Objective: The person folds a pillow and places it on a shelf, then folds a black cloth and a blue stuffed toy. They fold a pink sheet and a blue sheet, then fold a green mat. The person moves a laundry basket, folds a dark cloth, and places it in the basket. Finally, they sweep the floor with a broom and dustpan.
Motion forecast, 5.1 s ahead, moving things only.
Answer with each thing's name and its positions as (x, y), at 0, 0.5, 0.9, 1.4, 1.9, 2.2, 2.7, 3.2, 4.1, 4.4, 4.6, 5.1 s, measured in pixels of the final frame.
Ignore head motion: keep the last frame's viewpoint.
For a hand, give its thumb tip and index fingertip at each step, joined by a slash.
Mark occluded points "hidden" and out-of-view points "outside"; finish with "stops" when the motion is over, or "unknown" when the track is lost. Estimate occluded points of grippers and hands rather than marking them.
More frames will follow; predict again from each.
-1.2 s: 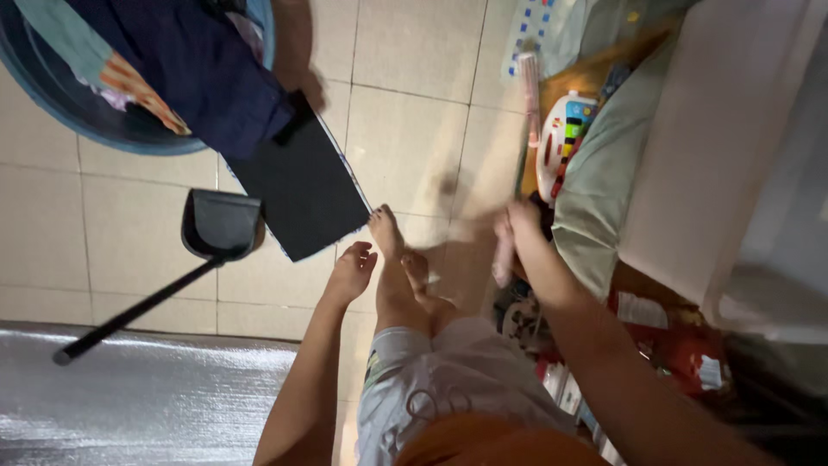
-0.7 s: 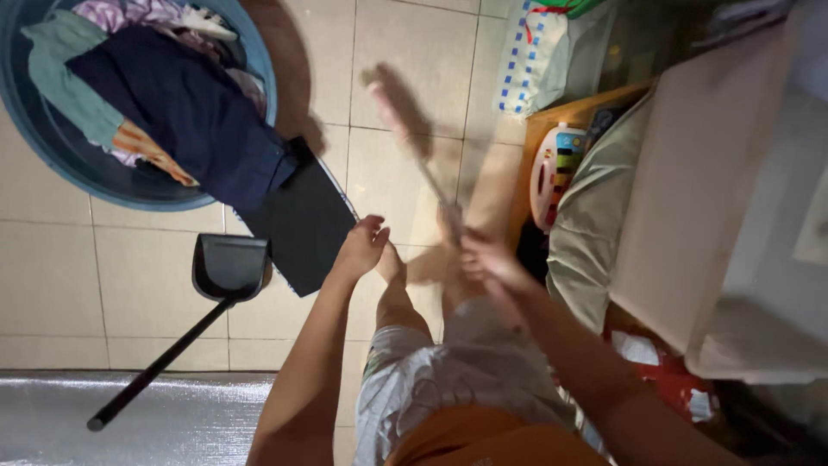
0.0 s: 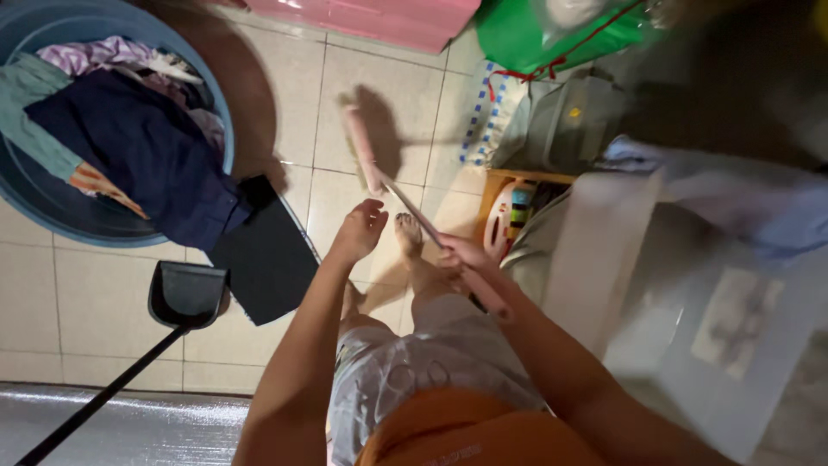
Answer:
pink broom with metal handle: (413, 211) (500, 50) (485, 81) (436, 161) (367, 167) (339, 140) (386, 190) (280, 251) (405, 349) (370, 300) (340, 315) (371, 392)
left hand: (384, 214)/(379, 205) (430, 173)/(427, 169) (416, 178)/(412, 173) (386, 217)/(386, 212) (318, 270)/(318, 264) (320, 288)/(316, 283) (313, 309)/(313, 303) (276, 338)/(280, 330) (427, 344)/(419, 349) (435, 344)/(430, 347) (421, 358)/(417, 360) (406, 401)/(406, 401)
right hand: (441, 236)/(443, 245) (496, 89)/(503, 96) (487, 112)/(485, 117) (471, 197)/(465, 184) (398, 195)/(392, 181) (355, 179)/(350, 163) (392, 221)/(387, 202) (313, 261)/(317, 261) (411, 306)/(414, 305) (361, 274)/(357, 264) (359, 289)/(354, 280) (358, 376)/(362, 365)

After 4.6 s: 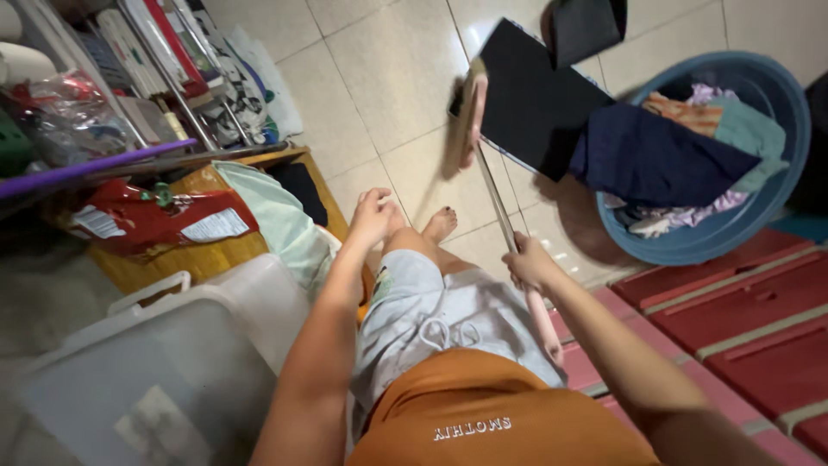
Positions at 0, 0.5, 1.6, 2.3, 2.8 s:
pink broom with metal handle: (498, 207) (395, 100) outside (501, 14) (563, 32)
left hand: (392, 202)/(389, 191) (365, 134)/(359, 125) (373, 50)/(369, 49) (408, 45)/(405, 44) (464, 96)/(454, 90)
right hand: (504, 256)/(507, 252) (426, 121)/(423, 126) (462, 41)/(457, 30) (532, 49)/(531, 50) (556, 122)/(561, 111)

